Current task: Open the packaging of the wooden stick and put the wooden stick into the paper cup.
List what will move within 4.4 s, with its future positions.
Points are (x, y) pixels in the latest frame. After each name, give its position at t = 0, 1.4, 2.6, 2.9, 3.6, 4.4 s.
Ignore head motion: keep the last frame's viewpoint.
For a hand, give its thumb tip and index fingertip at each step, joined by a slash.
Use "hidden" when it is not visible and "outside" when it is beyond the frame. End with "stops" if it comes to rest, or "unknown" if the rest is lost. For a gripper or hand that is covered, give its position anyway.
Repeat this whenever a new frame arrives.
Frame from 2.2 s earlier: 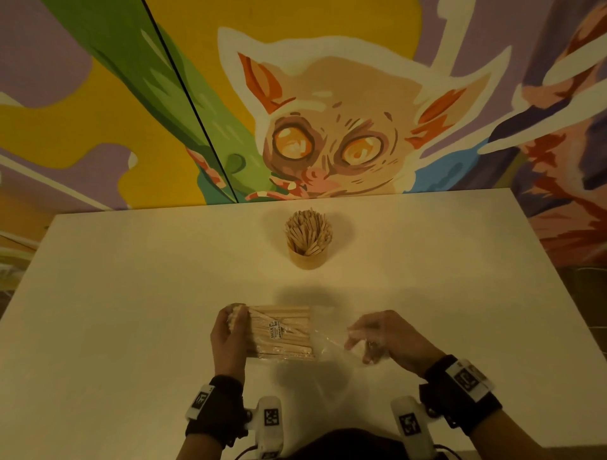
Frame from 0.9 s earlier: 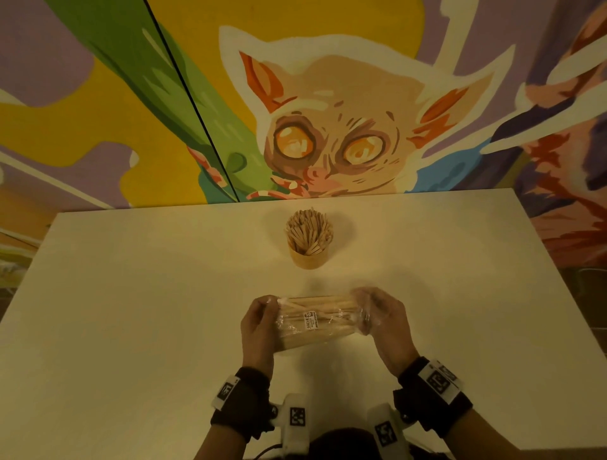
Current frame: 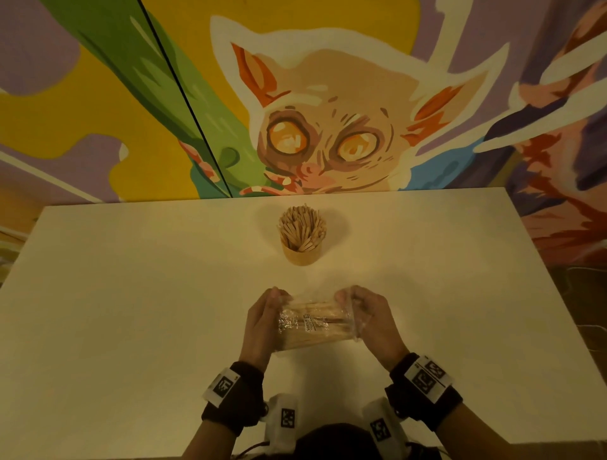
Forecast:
clear plastic packaging bag: (318, 321) (321, 313) (255, 280) (236, 277) (262, 285) (297, 302)
small bunch of wooden sticks: hidden (338, 303) (354, 225) (325, 219) hidden hidden
thick bundle of wooden sticks: (314, 323) (314, 318) (235, 315) (222, 317) (240, 324) (278, 324)
left hand: (280, 289)/(291, 305) (283, 294)/(287, 298) (210, 314)/(227, 311) (203, 317)/(216, 315) (211, 316)/(234, 310) (252, 305)/(266, 309)
right hand: (339, 309)/(340, 309) (357, 295)/(347, 294) (382, 218)/(376, 220) (337, 209)/(337, 213) (291, 252)/(291, 214) (330, 253)/(318, 261)

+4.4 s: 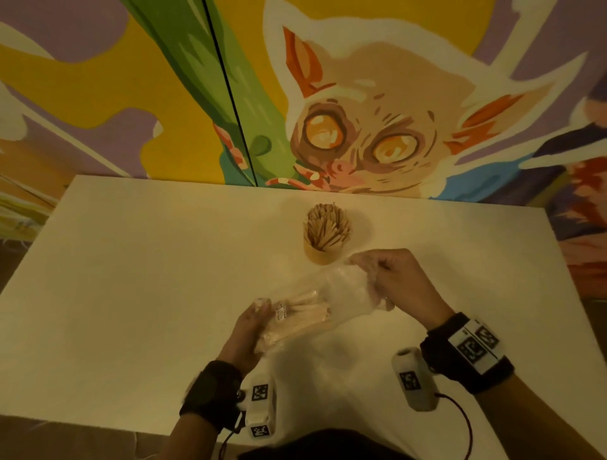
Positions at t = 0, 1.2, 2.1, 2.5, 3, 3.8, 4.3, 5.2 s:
clear plastic packaging bag: (318, 304) (324, 308) (328, 303) (329, 302) (333, 294) (336, 290) (272, 256) (279, 243)
small bunch of wooden sticks: hidden hidden hidden (346, 286) (354, 278) (369, 261) (378, 207) hidden
thick bundle of wooden sticks: (294, 322) (310, 315) (320, 311) (323, 308) (315, 309) (299, 310) (248, 295) (257, 278)
left hand: (270, 300)/(283, 304) (303, 309)/(298, 303) (301, 291)/(301, 297) (306, 298)/(297, 299) (295, 290)/(295, 294) (289, 296)/(288, 296) (231, 295)/(244, 294) (239, 272)/(248, 276)
right hand: (359, 258)/(348, 266) (350, 288)/(344, 269) (357, 281)/(354, 289) (366, 279)/(358, 287) (382, 267)/(374, 277) (395, 249)/(391, 259) (403, 197)/(404, 204) (319, 248)/(326, 229)

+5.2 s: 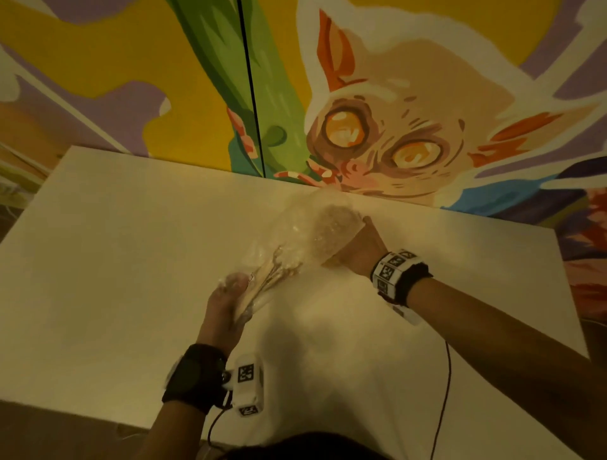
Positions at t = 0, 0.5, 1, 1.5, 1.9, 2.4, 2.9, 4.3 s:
clear plastic packaging bag: (289, 245) (312, 272) (333, 329) (348, 350) (348, 330) (352, 349) (344, 345) (357, 334)
thick bundle of wooden sticks: (263, 280) (280, 297) (297, 325) (311, 339) (310, 322) (332, 343) (339, 330) (354, 323)
left hand: (245, 272)/(254, 277) (272, 299)/(263, 290) (285, 324)/(275, 306) (302, 359)/(296, 325) (302, 340)/(294, 316) (321, 350)/(311, 331) (306, 316)/(316, 322) (311, 301)/(318, 301)
right hand: (329, 252)/(336, 232) (394, 238)/(383, 231) (392, 287)/(369, 297) (420, 309)/(378, 308) (398, 331)/(386, 302) (403, 323)/(373, 310) (383, 328)/(362, 334) (395, 308)/(384, 312)

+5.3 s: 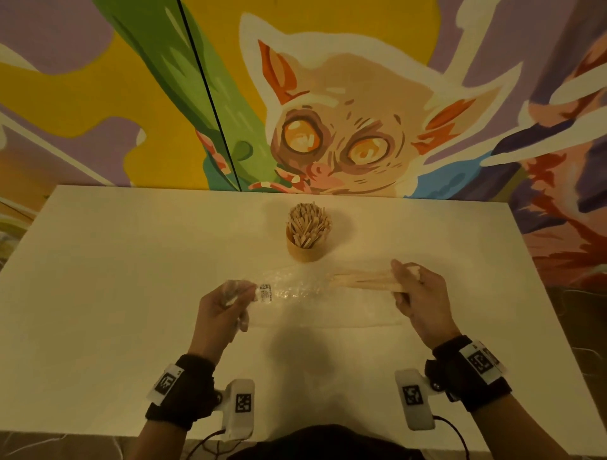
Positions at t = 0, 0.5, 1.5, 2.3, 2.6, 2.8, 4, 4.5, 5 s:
clear plastic packaging bag: (308, 296) (278, 310) (238, 300) stops
thick bundle of wooden sticks: (372, 281) (417, 306) (322, 329) (319, 271) (314, 240) (323, 213) (319, 205) (319, 206) (298, 222)
left hand: (250, 289)/(254, 290) (224, 328)/(226, 331) (326, 338)/(318, 348) (321, 290)/(329, 297) (307, 267)/(293, 274) (294, 256)/(280, 269) (285, 209)/(295, 215) (293, 240)/(285, 223) (318, 232)/(299, 213)
right hand: (396, 262)/(393, 282) (442, 293)/(440, 313) (328, 309)/(331, 312) (300, 265)/(314, 275) (313, 222)/(319, 234) (326, 198)/(328, 208) (324, 188)/(322, 206) (319, 191)/(323, 205) (285, 236)/(290, 214)

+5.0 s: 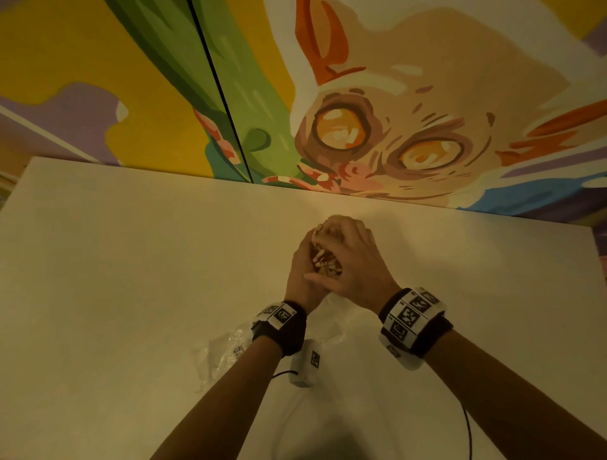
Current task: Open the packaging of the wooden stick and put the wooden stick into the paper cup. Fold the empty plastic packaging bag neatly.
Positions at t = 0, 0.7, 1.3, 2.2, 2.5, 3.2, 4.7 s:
clear plastic packaging bag: (228, 353) (228, 353) (228, 353) (320, 400) (339, 448) (374, 419) (356, 412)
thick bundle of wooden sticks: (325, 254) (321, 243) hidden hidden hidden hidden hidden
left hand: (348, 262)/(326, 230) (355, 276)/(309, 229) (357, 277)/(324, 223) (294, 400)/(294, 400) (334, 429)/(328, 407) (326, 454)/(325, 450) (311, 348)/(320, 322)
right hand: (307, 274)/(315, 240) (312, 242)/(314, 240) (310, 253)/(310, 222) (327, 382)/(327, 379) (345, 379)/(337, 374) (402, 317)/(383, 305) (384, 350)/(381, 315)

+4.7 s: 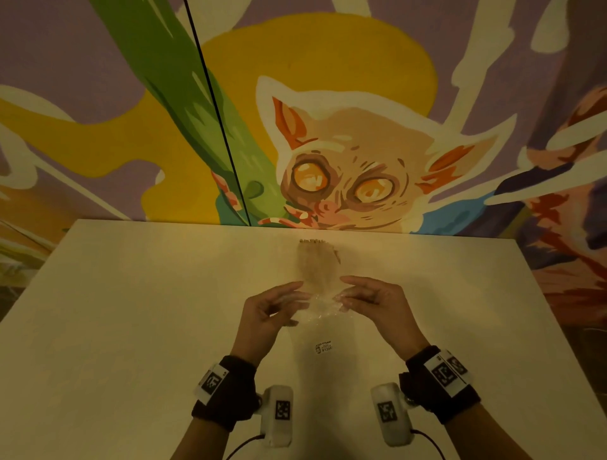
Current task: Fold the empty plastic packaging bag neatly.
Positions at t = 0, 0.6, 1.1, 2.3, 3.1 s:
clear plastic packaging bag: (322, 318) (322, 323) (322, 336) (285, 359) (253, 298)
left hand: (296, 304)/(301, 285) (295, 299)/(297, 300) (312, 306)/(309, 293) (261, 345)/(266, 347) (241, 308)/(240, 282)
right hand: (346, 303)/(342, 280) (340, 308)/(349, 307) (341, 294)/(336, 300) (380, 390)/(377, 396) (378, 378)/(374, 396)

